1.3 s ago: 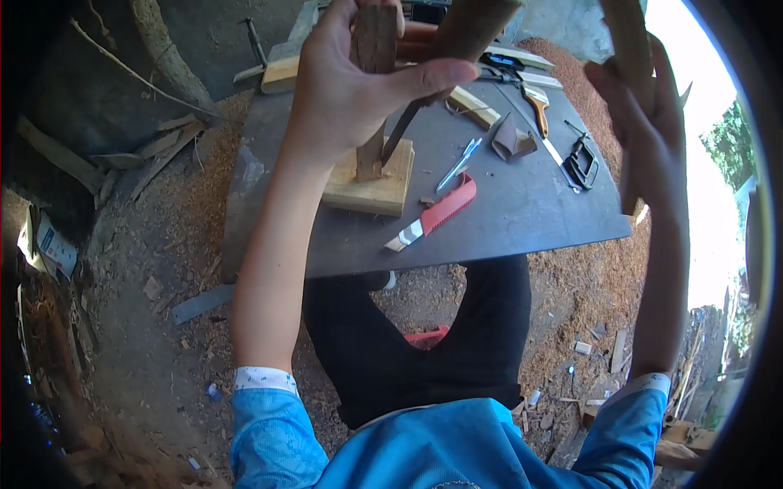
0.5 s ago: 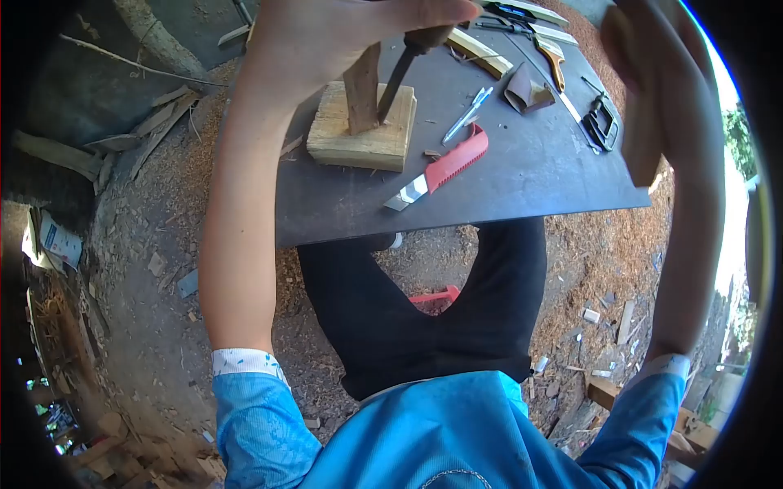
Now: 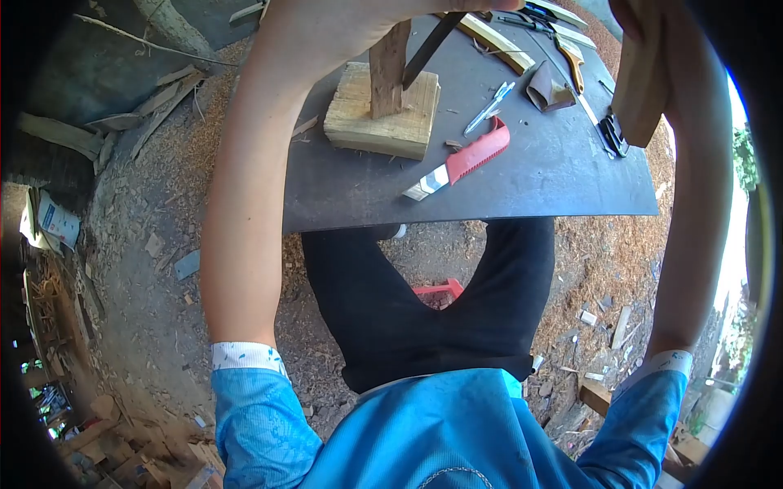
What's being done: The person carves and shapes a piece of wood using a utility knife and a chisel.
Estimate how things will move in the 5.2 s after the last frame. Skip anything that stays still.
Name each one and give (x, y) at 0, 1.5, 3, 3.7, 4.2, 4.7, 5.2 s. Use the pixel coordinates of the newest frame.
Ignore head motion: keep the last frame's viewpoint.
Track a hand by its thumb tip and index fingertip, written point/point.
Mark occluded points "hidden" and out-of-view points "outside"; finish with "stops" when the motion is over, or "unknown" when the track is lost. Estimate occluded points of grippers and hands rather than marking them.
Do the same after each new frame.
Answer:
dark carved wood piece: (389, 49) (389, 26) (380, 76) (400, 52) (396, 45) (402, 36) (403, 40)
wooden-handled chisel: (448, 22) (479, 13) (443, 16) (431, 29) (419, 26) (430, 16) (429, 22)
long light wooden stick: (641, 73) (622, 42) (569, 45) (556, 43) (535, 20) stops
left hand: (537, 2)/outside outside outside outside outside outside outside

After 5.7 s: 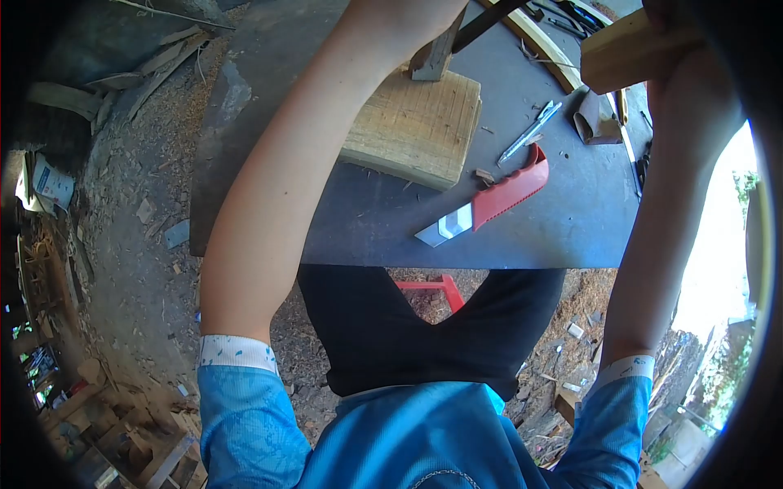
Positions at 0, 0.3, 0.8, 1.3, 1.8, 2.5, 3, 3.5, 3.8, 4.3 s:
dark carved wood piece: (440, 51) (436, 52) (436, 53) (436, 51) (433, 57) (453, 23) outside outside outside outside
wooden-handled chisel: (492, 17) (499, 21) (492, 20) (495, 14) (492, 9) outside hidden hidden outside outside
long light wooden stick: (634, 51) (636, 47) (629, 41) (631, 38) (639, 28) (662, 19) hidden hidden hidden hidden

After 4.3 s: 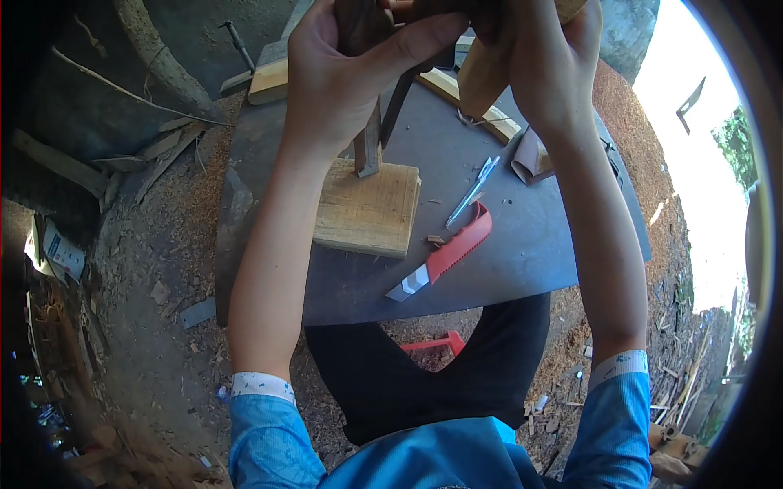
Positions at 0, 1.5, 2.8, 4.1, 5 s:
dark carved wood piece: (368, 128) (352, 126) (355, 144) (353, 152) (350, 154)
wooden-handled chisel: (410, 73) (421, 49) (400, 92) (390, 98) (387, 97)
long light wooden stick: (492, 64) (677, 41) (672, 86) (670, 107) (692, 130)
left hand: (449, 22)/(390, 10) (468, 23)/(380, 15) (463, 33)/(386, 14) (438, 36)/(379, 10) (445, 38)/(381, 5)
right hand: outside (652, 15)/outside (654, 68)/(660, 36) (643, 67)/(648, 43) outside

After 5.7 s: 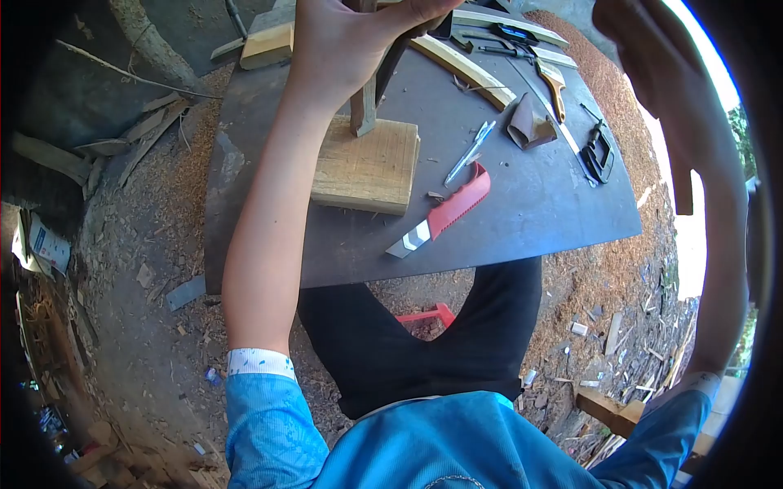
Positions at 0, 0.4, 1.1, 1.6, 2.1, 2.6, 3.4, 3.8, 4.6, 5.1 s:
dark carved wood piece: (365, 95) (362, 100) (354, 103) (355, 100) (355, 95) (360, 100) (369, 71) (373, 71) (368, 79) (367, 100)
wooden-handled chisel: (404, 44) (396, 46) (383, 52) (383, 51) (381, 43) (387, 52) (431, 46) (424, 39) (423, 39) (426, 50)
long light wooden stick: (670, 110) (674, 107) (650, 105) (634, 132) (645, 132) (603, 111) (495, 77) (511, 78) (502, 55) (591, 70)
left hand: outside outside outside outside outside outside outside outside (456, 24)/outside (478, 20)/outside

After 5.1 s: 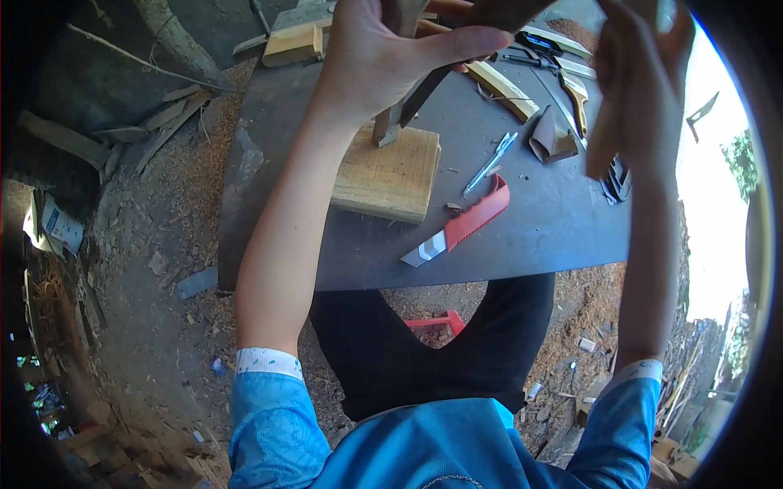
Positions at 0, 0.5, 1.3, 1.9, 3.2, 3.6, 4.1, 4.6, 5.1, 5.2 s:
dark carved wood piece: (390, 110) (395, 110) (375, 124) (368, 127) (353, 110) (381, 123) (364, 99) (372, 113) (370, 148) (367, 147)
wooden-handled chisel: (453, 61) (445, 69) (418, 78) (403, 76) (379, 66) (415, 88) (518, 92) (522, 89) (493, 113) (521, 95)
long light wooden stick: (618, 92) (713, 200) (706, 168) (691, 153) (487, 102) (488, 144) stops
left hand: (507, 33)/outside (497, 39)/outside (474, 34)/outside (454, 24)/outside (403, 1)/outside (448, 31)/(422, 4) outside outside/(368, 21) outside/(378, 55) outside/(374, 56)
right hand: (639, 12)/(632, 0) (715, 122)/(708, 97) (664, 20)/(644, 3) outside/(584, 1) (507, 148)/(523, 118) outside/(435, 4) (594, 84)/(550, 59) (642, 107)/(585, 48) (623, 46)/(594, 71) (645, 33)/(612, 55)

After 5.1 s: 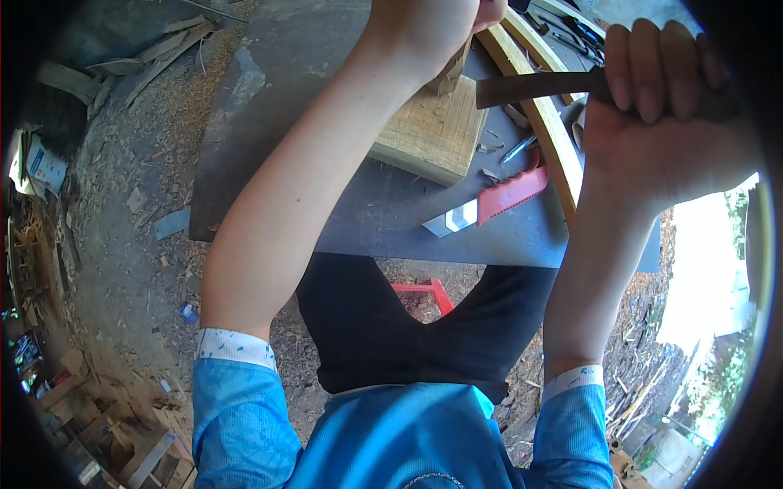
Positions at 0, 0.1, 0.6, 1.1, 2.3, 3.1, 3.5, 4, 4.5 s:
dark carved wood piece: (454, 67) (447, 65) (445, 74) hidden hidden (427, 48) (423, 45) (412, 42) (410, 21)
wooden-handled chisel: (593, 83) (631, 78) (650, 64) (674, 62) (606, 24) (562, 10) (539, 11) outside outside

